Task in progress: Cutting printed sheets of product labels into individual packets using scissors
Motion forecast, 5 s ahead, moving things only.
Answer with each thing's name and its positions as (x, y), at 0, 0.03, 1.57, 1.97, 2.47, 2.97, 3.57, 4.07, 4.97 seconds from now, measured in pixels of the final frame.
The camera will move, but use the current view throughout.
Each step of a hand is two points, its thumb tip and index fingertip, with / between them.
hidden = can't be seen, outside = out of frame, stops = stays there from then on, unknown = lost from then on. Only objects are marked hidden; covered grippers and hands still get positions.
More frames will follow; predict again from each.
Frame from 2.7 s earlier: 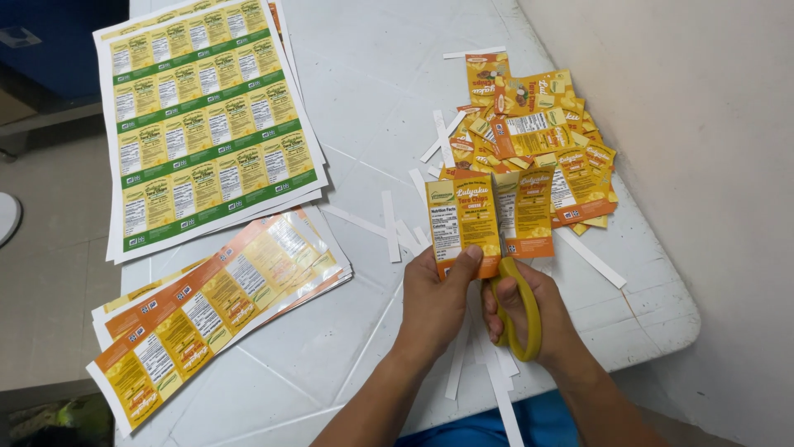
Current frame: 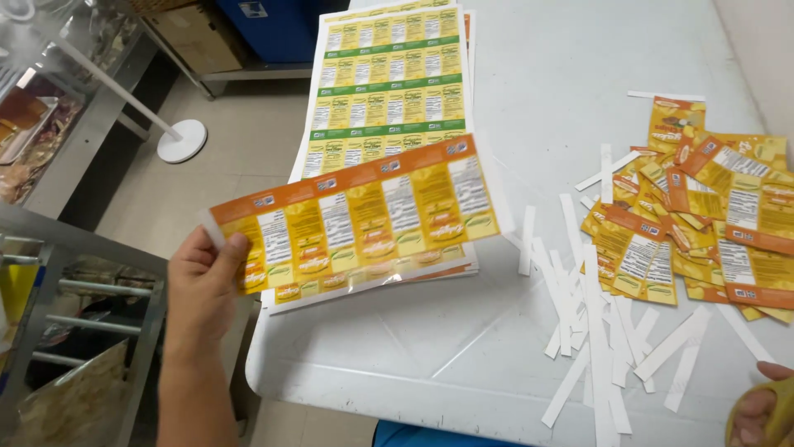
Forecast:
yellow-handled scissors: (769, 410) (772, 414) hidden (752, 306) (745, 270) (789, 267) (667, 348) (642, 339) (640, 332)
orange and yellow label strip: (357, 214) (363, 210) (430, 213) (420, 214) (555, 217) (554, 267) (503, 207) (477, 223) (475, 236)
left hand: (244, 237)/(246, 228) (249, 233)/(252, 225) (417, 262)/(398, 198) (381, 215)/(391, 197) (463, 229)/(481, 200) (482, 314)/(500, 287) (500, 237)/(479, 210) (496, 252)/(469, 222) (499, 262)/(470, 229)

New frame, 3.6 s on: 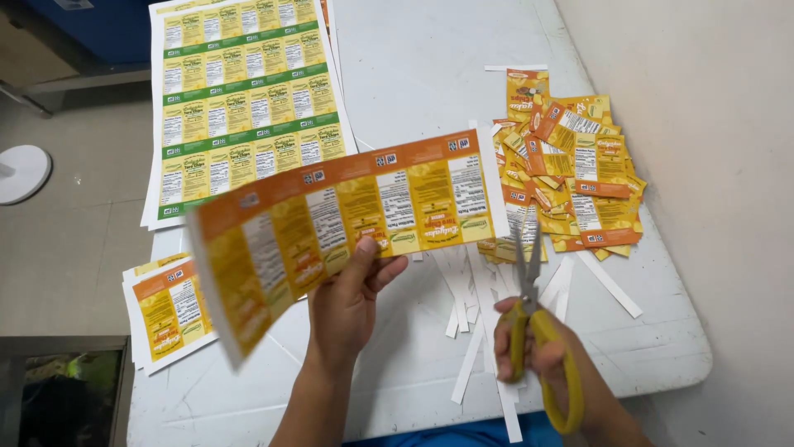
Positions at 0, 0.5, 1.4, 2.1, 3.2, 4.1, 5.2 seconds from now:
yellow-handled scissors: (531, 315) (511, 311) stops
orange and yellow label strip: (347, 221) (324, 241) (322, 256) (324, 257) (320, 260) (321, 259) (327, 262)
left hand: (369, 242)/(349, 215) (370, 257)/(341, 229) (374, 267)/(344, 236) (375, 269)/(345, 239) (373, 270)/(336, 240) (373, 272)/(340, 241) (378, 276)/(348, 246)
right hand: (559, 350)/(496, 310) (526, 348)/(480, 308) (529, 345)/(479, 305) (529, 348)/(478, 304) (526, 348)/(478, 304) (517, 347)/(478, 305) (518, 344)/(479, 309)

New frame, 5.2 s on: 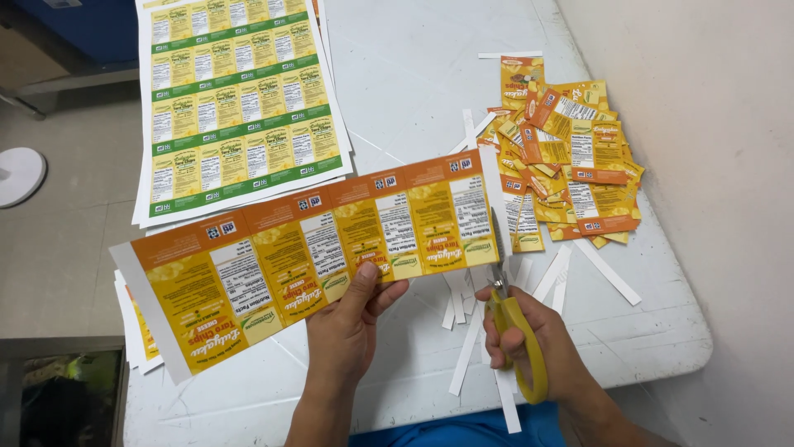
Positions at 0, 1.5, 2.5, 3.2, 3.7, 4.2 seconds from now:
orange and yellow label strip: (319, 255) (327, 270) (334, 281) (336, 290) stops
thin white paper offcut: (493, 199) (503, 217) (505, 230) (506, 234) hidden hidden
left hand: (371, 268)/(340, 238) (379, 285)/(349, 253) (383, 299)/(357, 267) (385, 303)/(358, 273) (387, 309)/(366, 281) (387, 310)/(367, 282)

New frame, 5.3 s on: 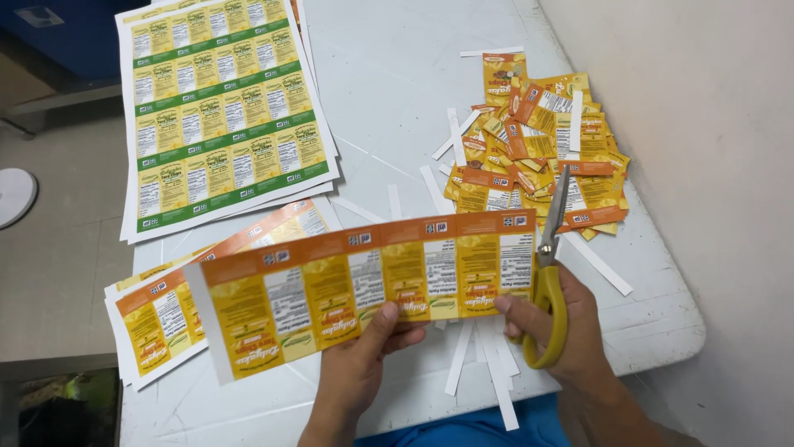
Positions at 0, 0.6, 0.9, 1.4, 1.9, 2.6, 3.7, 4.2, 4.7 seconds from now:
yellow-handled scissors: (546, 271) (494, 304) (496, 287) (496, 287) (496, 288) (496, 288) (495, 285) (495, 284) (501, 285)
orange and yellow label strip: (375, 288) (360, 196) (377, 212) (381, 216) (380, 218) (381, 219) (381, 216) (381, 216) (397, 233)
left hand: (394, 306)/(389, 280) (389, 216)/(382, 200) (407, 231)/(403, 215) (410, 235)/(409, 224) (411, 238)/(408, 225) (410, 237)/(406, 225) (412, 236)/(407, 222) (412, 235)/(408, 222) (423, 252)/(422, 237)
right hand: (496, 301)/(508, 276) (512, 343)/(460, 304) (513, 325)/(464, 288) (514, 325)/(464, 287) (514, 326)/(463, 286) (513, 325)/(464, 287) (501, 319)/(466, 289) (488, 315)/(470, 287) (510, 318)/(469, 289)

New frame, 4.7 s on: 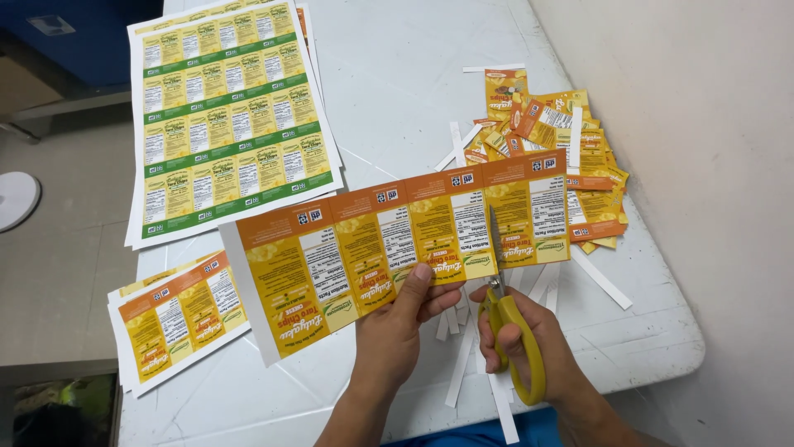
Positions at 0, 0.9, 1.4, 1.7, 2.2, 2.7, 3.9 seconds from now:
yellow-handled scissors: (502, 299) (500, 298) (508, 296) (509, 295) (510, 292) (517, 287) (524, 267)
orange and yellow label strip: (399, 246) (400, 248) (411, 260) (411, 260) (414, 261) (391, 272) (386, 224)
single orange and yellow label: hidden hidden (536, 227) (536, 227) (535, 226) (532, 224) (547, 205)
left hand: (426, 265)/(425, 250) (427, 267)/(427, 253) (432, 279)/(436, 266) (434, 279)/(437, 266) (438, 281)/(447, 271) (442, 282)/(449, 268) (384, 251)/(381, 238)
right hand: (511, 332)/(470, 302) (494, 328)/(473, 303) (510, 327)/(478, 308) (506, 327)/(477, 298) (514, 321)/(485, 314) (518, 312)/(487, 300) (525, 293)/(499, 281)

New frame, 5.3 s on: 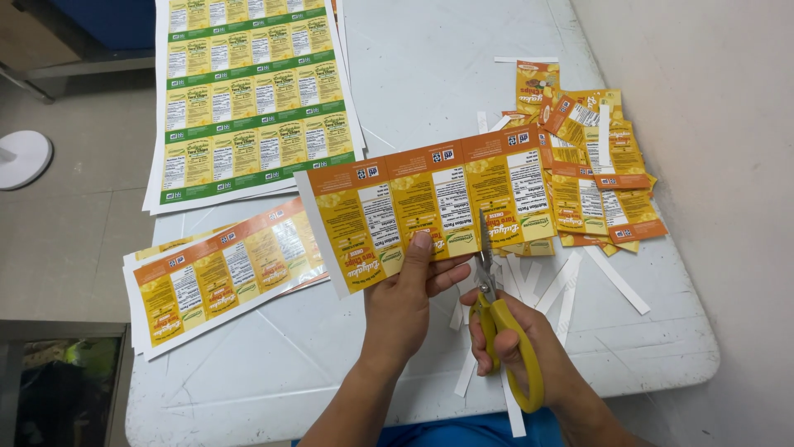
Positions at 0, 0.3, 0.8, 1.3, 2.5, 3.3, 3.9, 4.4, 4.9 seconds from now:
yellow-handled scissors: (493, 303) (492, 303) (493, 302) (493, 301) (497, 298) (505, 297) (506, 293) (507, 291) (521, 267)
orange and yellow label strip: (428, 206) (428, 206) (429, 203) (430, 202) (444, 222) (455, 240) (426, 250) (427, 252) (446, 225)
left hand: (425, 233)/(430, 224) (426, 233)/(426, 221) (429, 232)/(432, 224) (428, 231)/(436, 225) (441, 247)/(448, 242) (450, 264)/(456, 255) (450, 268)/(464, 265) (451, 271)/(463, 265) (468, 244)/(478, 246)
right hand: (510, 340)/(459, 304) (509, 338)/(459, 304) (500, 334)/(461, 305) (497, 335)/(463, 306) (496, 329)/(465, 300) (510, 330)/(475, 309) (512, 326)/(475, 307) (506, 321)/(478, 307) (520, 272)/(490, 281)

